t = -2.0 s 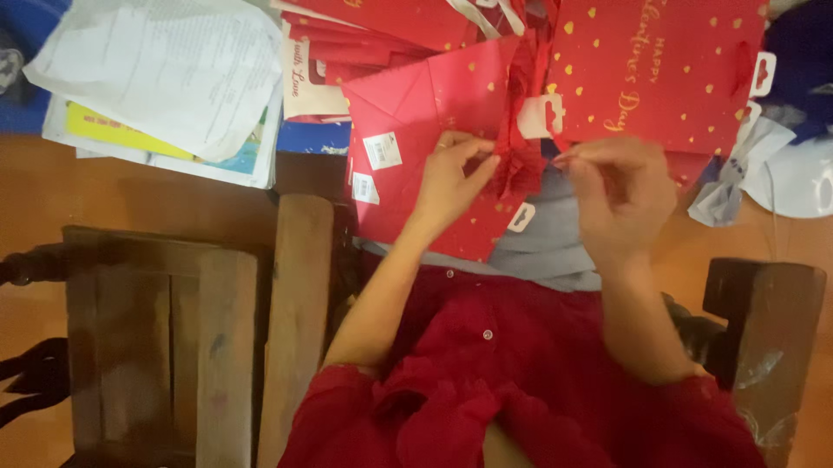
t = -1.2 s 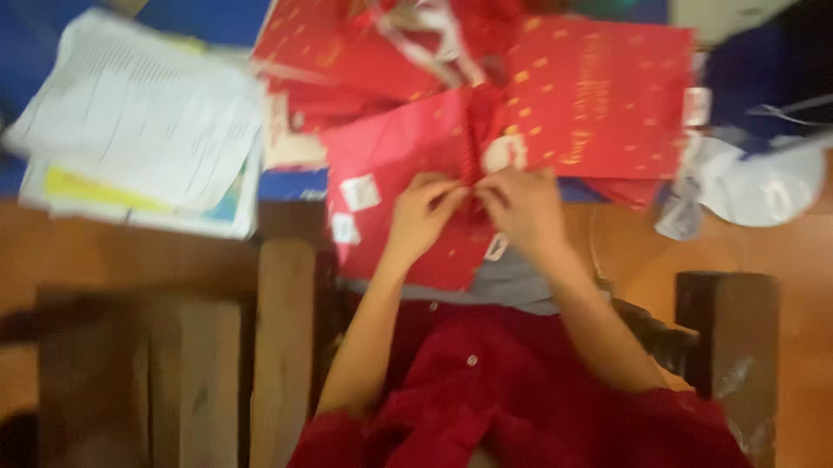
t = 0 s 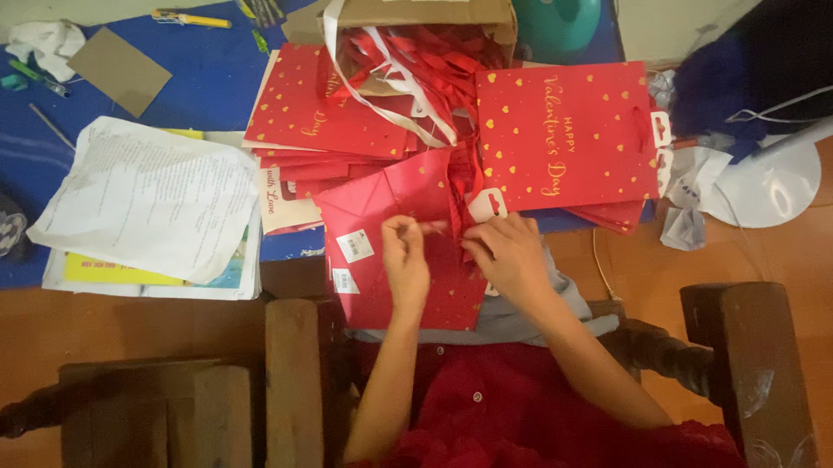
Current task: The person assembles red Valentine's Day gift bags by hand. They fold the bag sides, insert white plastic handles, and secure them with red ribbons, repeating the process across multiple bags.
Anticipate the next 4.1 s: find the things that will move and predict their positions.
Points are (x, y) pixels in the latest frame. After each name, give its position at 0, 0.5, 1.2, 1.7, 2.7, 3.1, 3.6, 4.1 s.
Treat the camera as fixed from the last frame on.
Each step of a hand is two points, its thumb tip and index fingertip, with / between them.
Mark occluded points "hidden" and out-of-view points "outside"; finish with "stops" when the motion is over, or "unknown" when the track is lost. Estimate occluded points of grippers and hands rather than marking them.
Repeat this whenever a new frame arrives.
red Valentine's gift bag: (394, 227) (390, 227) (401, 225) (404, 232) (406, 232) (408, 233) (408, 240) (407, 246)
red ribbon: (456, 214) (449, 231) (441, 234) (447, 252) (457, 264) (455, 246) stops
left hand: (422, 224)/(421, 217) (422, 227)/(417, 214) (402, 224)/(410, 215) (455, 248)/(456, 238) (443, 249)/(453, 241) (457, 218)/(449, 204) (458, 216)/(453, 222) (456, 220)/(449, 217)
right hand: (466, 245)/(470, 237) (461, 246)/(476, 244) (500, 230)/(512, 201) (482, 240)/(486, 228) (483, 237)/(489, 233) (486, 237)/(487, 223) (486, 241)/(483, 206) (475, 227)/(469, 211)

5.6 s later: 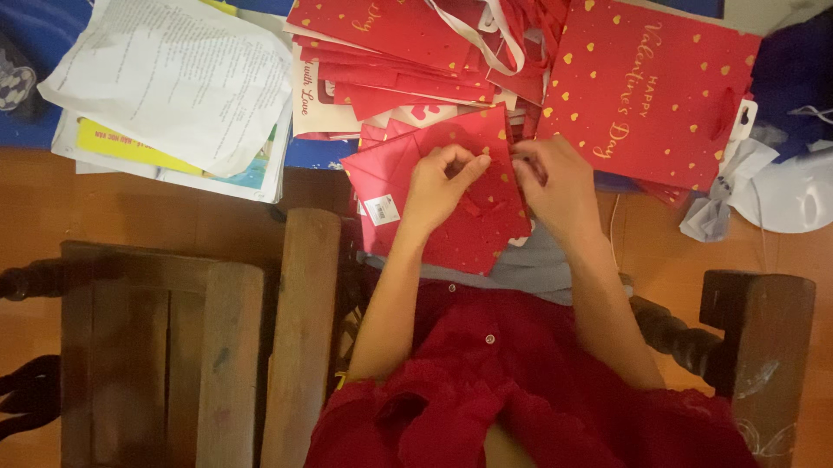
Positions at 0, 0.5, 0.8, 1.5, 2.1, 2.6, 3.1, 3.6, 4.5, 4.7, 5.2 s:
red Valentine's gift bag: (436, 185) (442, 184) (444, 182) (438, 180) (449, 166) (464, 129) (618, 78) (630, 71) stops
red ribbon: (479, 199) (494, 164) (551, 148) (503, 163) hidden hidden (699, 84) (717, 66) stops
red ribbon: hidden hidden hidden hidden hidden hidden hidden hidden (485, 34) (476, 27) (516, 47)
left hand: (483, 161)/(473, 170) (469, 149)/(472, 166) (483, 156)/(481, 149) (497, 179)/(482, 170) (479, 180)/(462, 183) (494, 174)/(484, 156) (531, 154)/(535, 123) (499, 158)/(504, 133) (491, 180)/(504, 157) stops
right hand: (518, 164)/(519, 150) (571, 138)/(575, 141) (656, 121)/(651, 127) (521, 161)/(510, 131) (534, 227)/(521, 171) (552, 185)/(573, 137) (564, 187)/(597, 119) (563, 143)/(581, 97) (518, 19)/(517, 8) (502, 11)/(508, 7) (564, 76)/(570, 71)

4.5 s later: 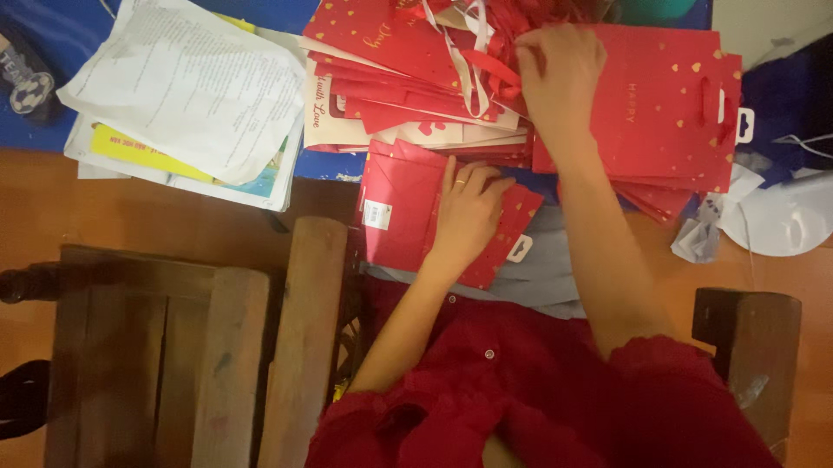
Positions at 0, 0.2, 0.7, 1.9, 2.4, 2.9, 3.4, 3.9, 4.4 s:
red Valentine's gift bag: (439, 216) (439, 216) (439, 216) (439, 216) (436, 215) (442, 156) stops
red ribbon: (495, 68) (485, 60) (524, 80) (602, 226) (614, 249) (518, 201) (506, 205) (510, 200) (510, 199)
left hand: (496, 201)/(509, 180) (495, 203)/(508, 179) (500, 199)/(506, 180) (516, 238)/(504, 222) (487, 246)/(480, 222) (501, 166)/(497, 157) (491, 184)/(494, 173) stops
right hand: (525, 55)/(524, 45) (510, 48)/(515, 44) (568, 108)/(574, 104) (801, 191)/(781, 201) (659, 192)/(663, 183) (528, 178)/(528, 170) (513, 189)/(512, 183) stops

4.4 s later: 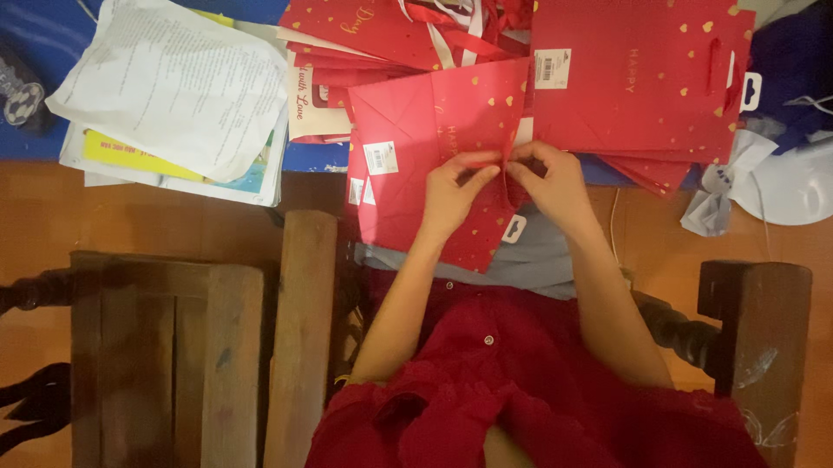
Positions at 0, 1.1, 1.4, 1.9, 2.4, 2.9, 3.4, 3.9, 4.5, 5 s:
red Valentine's gift bag: (437, 143) (440, 143) (439, 142) (439, 144) (442, 143) (439, 154) (437, 157) stops
red ribbon: (508, 179) (477, 150) (468, 148) (475, 141) (462, 223) (479, 167) (486, 176) (483, 177) stops
left hand: (491, 168)/(493, 155) (495, 177)/(490, 164) (467, 152)/(471, 153) (469, 151)/(472, 157) (433, 223)/(427, 203) (467, 138)/(471, 123) (483, 133)/(475, 126) (482, 137)/(474, 135) (479, 137)/(470, 138) (477, 129)/(468, 131)
right hand: (510, 167)/(512, 161) (520, 166)/(513, 162) (516, 165)/(512, 160) (505, 171)/(508, 162) (516, 156)/(514, 158) (510, 161)/(513, 144) (508, 165)/(514, 133) (506, 172)/(517, 121) stops

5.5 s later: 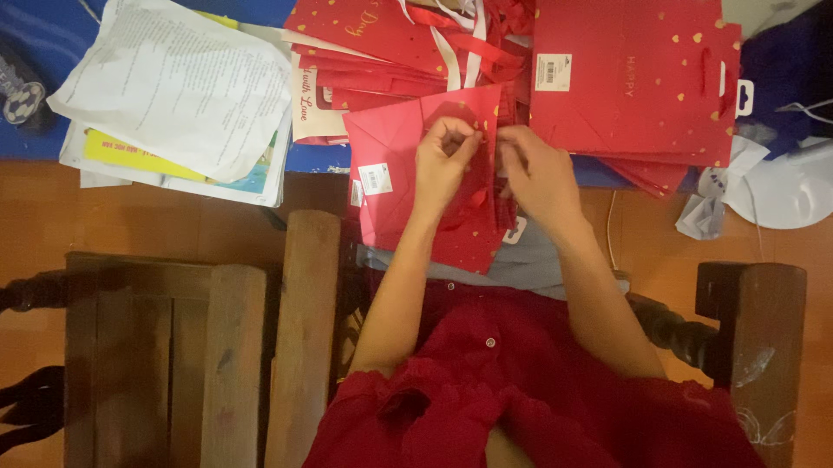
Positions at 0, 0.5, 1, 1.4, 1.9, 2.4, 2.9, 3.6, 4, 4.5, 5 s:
red Valentine's gift bag: (428, 162) (432, 161) (432, 162) (431, 162) (433, 162) (429, 162) (427, 158) (437, 198) (446, 130) (438, 134) (438, 133)
red ribbon: (476, 186) (485, 158) (483, 154) (487, 151) (523, 140) (549, 137) (469, 168) hidden hidden hidden hidden
red ribbon: hidden hidden hidden hidden hidden hidden hidden hidden hidden (474, 48) (528, 39)
left hand: (476, 135)/(471, 136) (472, 130)/(471, 130) (467, 131)/(468, 132) (466, 131)/(466, 133) (462, 129)/(465, 133) (509, 167)/(485, 117) (473, 183)/(461, 125) (487, 246)/(485, 219) (490, 165)/(483, 146) (520, 177)/(486, 150) (500, 172)/(487, 150)
right hand: (504, 150)/(498, 136) (546, 127)/(543, 129) (522, 140)/(525, 119) (547, 130)/(542, 126) (580, 119)/(574, 118) (620, 133)/(615, 123) (504, 199)/(494, 168) (519, 180)/(517, 162) (505, 167)/(505, 179) (507, 49)/(507, 46) (562, 45)/(555, 24)

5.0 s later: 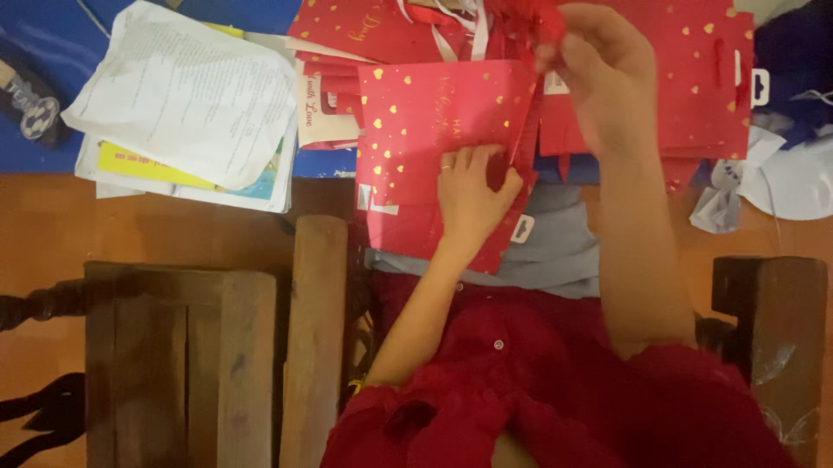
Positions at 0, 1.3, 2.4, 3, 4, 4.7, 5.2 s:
red Valentine's gift bag: (446, 133) (432, 136) (438, 134) (438, 134) (431, 144) (455, 139) (446, 148)
red ribbon: (536, 36) (507, 177) (495, 173) (473, 156) (458, 156) (373, 176) (437, 154)
left hand: (510, 170)/(497, 148) (485, 167)/(483, 156) (478, 162)/(479, 156) (476, 162)/(474, 161) (456, 153)/(456, 165) (298, 169)/(301, 148) (422, 144)/(429, 137)
right hand: (572, 41)/(564, 20) (511, 172)/(513, 161) (510, 172)/(510, 161) (511, 172)/(508, 163) (515, 163)/(513, 169) (542, 156)/(545, 155) (533, 169)/(549, 137)

